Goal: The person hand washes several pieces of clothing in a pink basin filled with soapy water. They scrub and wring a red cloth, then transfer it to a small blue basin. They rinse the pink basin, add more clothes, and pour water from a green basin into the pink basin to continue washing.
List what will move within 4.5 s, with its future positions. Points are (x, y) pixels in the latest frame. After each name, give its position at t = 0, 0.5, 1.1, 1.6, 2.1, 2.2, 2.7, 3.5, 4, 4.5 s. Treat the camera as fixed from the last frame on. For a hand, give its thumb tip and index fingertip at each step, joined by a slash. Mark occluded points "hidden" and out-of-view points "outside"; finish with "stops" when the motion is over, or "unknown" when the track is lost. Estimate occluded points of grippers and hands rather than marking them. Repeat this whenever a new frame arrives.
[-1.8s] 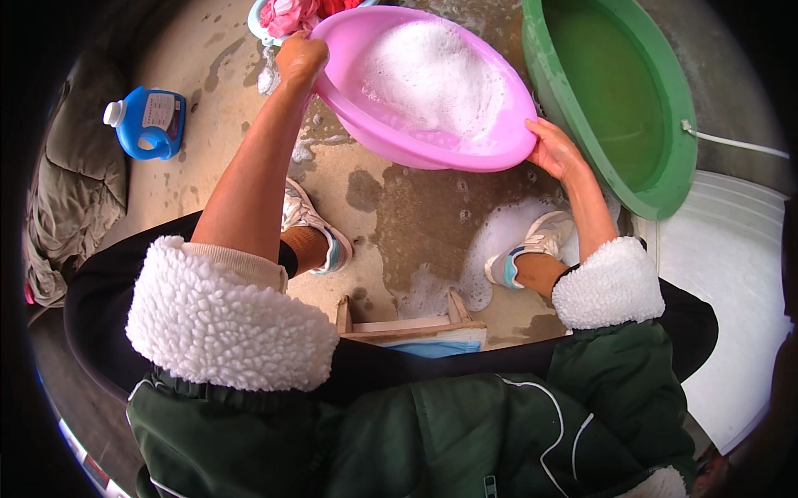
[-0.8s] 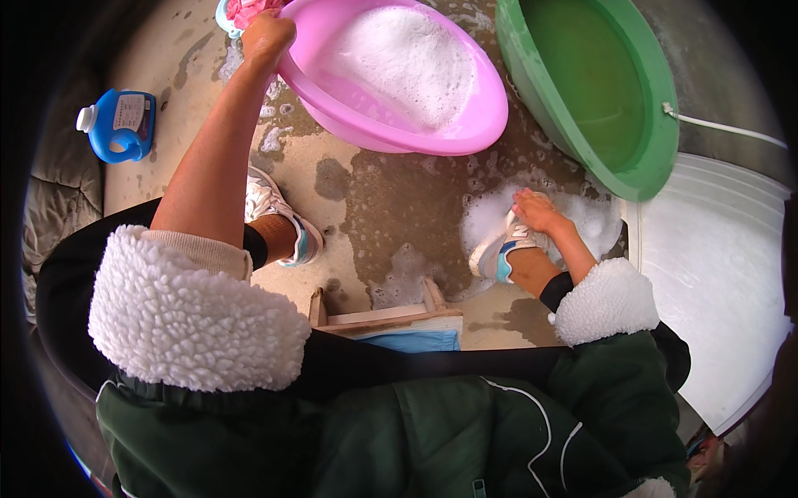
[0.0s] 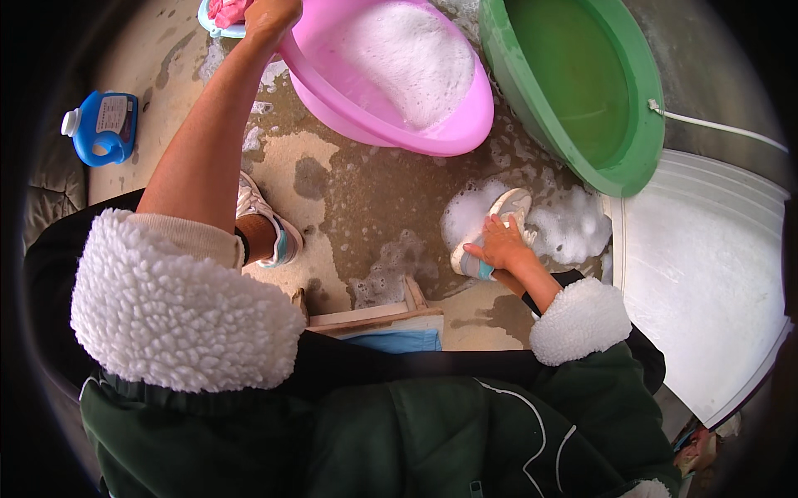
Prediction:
pink plastic basin: (384, 70) (382, 70) (380, 67) (382, 80) (382, 82) (383, 82) (391, 81) (394, 78) (399, 79) (401, 80)
left hand: (282, 2)/outside outside outside outside outside outside outside outside outside outside
right hand: (461, 248)/(482, 227) (451, 186)/(452, 193) (399, 129)/(394, 118) (457, 89)/(462, 89) (512, 172)/(510, 161) (519, 172)/(516, 163) (517, 183)/(513, 171) (500, 214)/(510, 194) (480, 208)/(490, 196) (477, 243)/(489, 222)

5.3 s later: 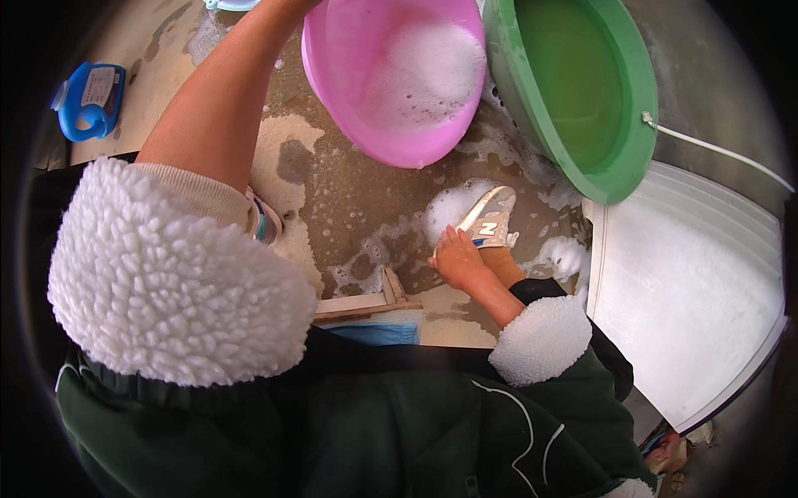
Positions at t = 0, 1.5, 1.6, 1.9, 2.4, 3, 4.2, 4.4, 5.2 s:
pink plastic basin: (393, 72) (384, 68) (383, 70) (379, 82) (374, 98) (385, 102) (366, 86) (362, 81) (337, 84)
left hand: outside (297, 11)/outside (292, 18)/outside (266, 62)/(259, 43) (267, 76)/(257, 71) (287, 31)/(280, 42) outside outside unknown
right hand: (429, 267)/(437, 252) (433, 88)/(439, 75) (450, 83)/(460, 68) (463, 118)/(488, 103) (467, 123)/(480, 113) (487, 135)/(485, 129) (426, 152)/(420, 152) (420, 149)/(415, 147) (415, 139)/(411, 131)

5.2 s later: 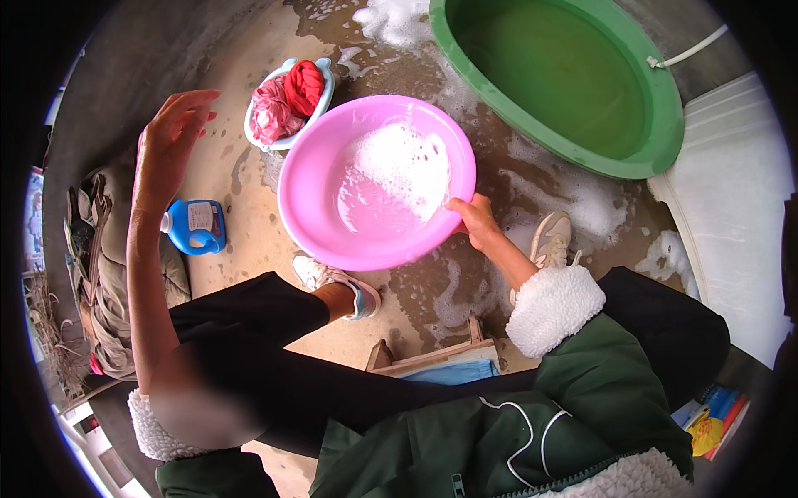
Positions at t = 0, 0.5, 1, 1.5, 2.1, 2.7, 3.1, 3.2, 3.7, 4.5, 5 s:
pink plastic basin: (377, 182) (377, 151) (378, 119) (451, 94) (431, 91) (376, 135) (382, 123) (382, 120) (387, 111) (373, 120) (369, 133)
left hand: (203, 109)/(214, 96) (223, 111)/(233, 98) (222, 111)/(230, 103) (232, 107)/(238, 104) (267, 103)/(254, 37) (291, 102)/(282, 129) (288, 99)/(307, 118) (288, 98)/(309, 117) (296, 86)/(326, 119) (249, 99)/(275, 108) (256, 123)/(279, 126)
right hand: (452, 201)/(450, 196) (445, 194)/(445, 197) (435, 184)/(420, 185) (442, 179)/(413, 184) (455, 174)/(436, 185) (518, 84)/(503, 94) (567, 105)/(564, 109) (571, 107)/(568, 111) (523, 49)/(513, 60) (538, 74)/(535, 86) (484, 39)/(458, 49)

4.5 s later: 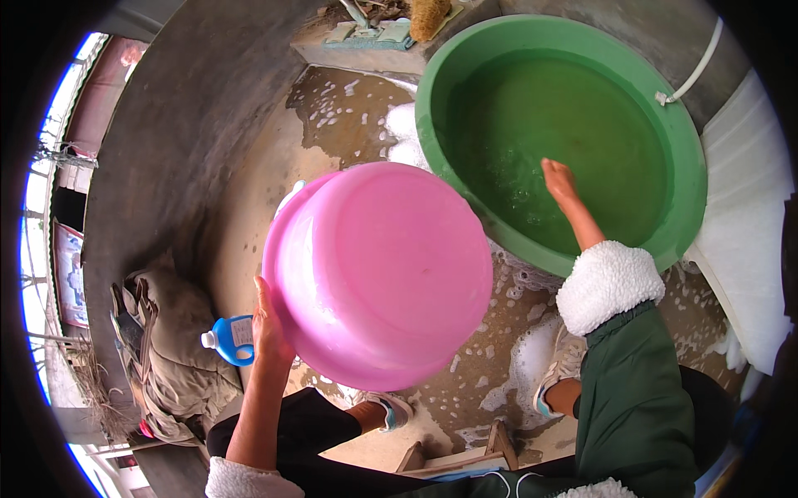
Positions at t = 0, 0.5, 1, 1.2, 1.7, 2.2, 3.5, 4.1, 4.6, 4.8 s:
pink plastic basin: (377, 274) (378, 276) (345, 275) (343, 264) (364, 271) (360, 263) (339, 255) (339, 247) (388, 253) (406, 288)
left hand: (256, 277)/(284, 271) (271, 285)/(295, 277) (238, 283)/(262, 277) (238, 282)/(260, 276) (261, 278)/(284, 273) (250, 279)/(276, 271) (226, 288)/(248, 276) (223, 284)/(247, 272) (195, 274)/(211, 265) (195, 281)/(209, 273)
right hand: (544, 160)/(544, 173) (469, 168)/(443, 189) (424, 238)/(430, 218) (490, 183)/(486, 187) (493, 169)/(476, 187) (442, 184)/(442, 175) (417, 275)/(415, 199) (423, 244)/(422, 193) (471, 250)/(471, 243) (475, 276)/(476, 275)

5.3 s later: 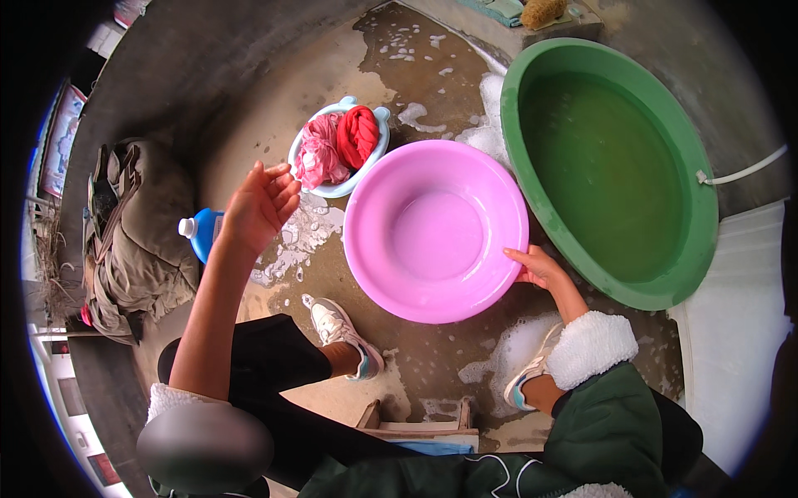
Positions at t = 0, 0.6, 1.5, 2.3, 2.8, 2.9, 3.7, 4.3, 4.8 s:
rose pink cloth: (319, 152) (319, 152) (319, 152) (319, 152) (319, 152) (319, 152) (319, 152) (319, 152) (303, 124)
left hand: (257, 162)/(283, 168) (358, 205)/(356, 217) (623, 416)/(603, 398) (518, 418)/(511, 404) (411, 266)/(403, 267) (406, 263)/(400, 265) (390, 216)/(390, 214) (338, 163)/(310, 133) (287, 132)/(286, 124)
right hand: (507, 250)/(504, 251) (459, 230)/(476, 227) (628, 109)/(623, 112) (441, 243)/(441, 239) (454, 222)/(455, 220) (453, 222)/(455, 220) (448, 244)/(448, 243) (437, 255)/(438, 249) (445, 250)/(442, 241)

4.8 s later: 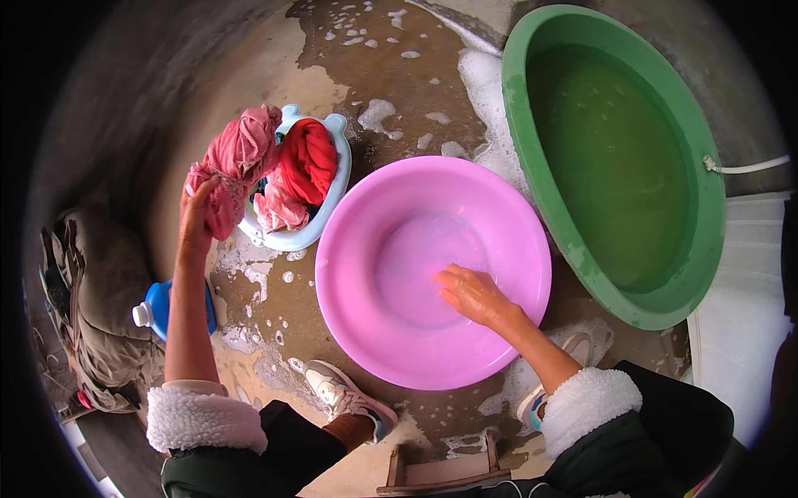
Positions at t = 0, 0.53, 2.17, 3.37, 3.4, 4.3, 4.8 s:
small light blue basin: (294, 182) (294, 182) (294, 182) (294, 182) (294, 182) (277, 167) (316, 73)
rose pink cloth: (234, 162) (477, 239) stops
dark teal cloth: (258, 189) (258, 189) (258, 189) (387, 269) (413, 284) (457, 282) (457, 282)
left hand: (215, 180)/(213, 166) (339, 217)/(331, 184) (407, 270)/(400, 236) (338, 235)/(358, 211) (365, 247)/(375, 222) (272, 208)/(279, 210) (312, 152)/(363, 146)
right hand: (445, 293)/(440, 281) (484, 236)/(483, 207) (498, 224)/(499, 208) (495, 224)/(472, 218) (501, 222)/(481, 212) (589, 157)/(572, 154) (527, 164)/(518, 155)

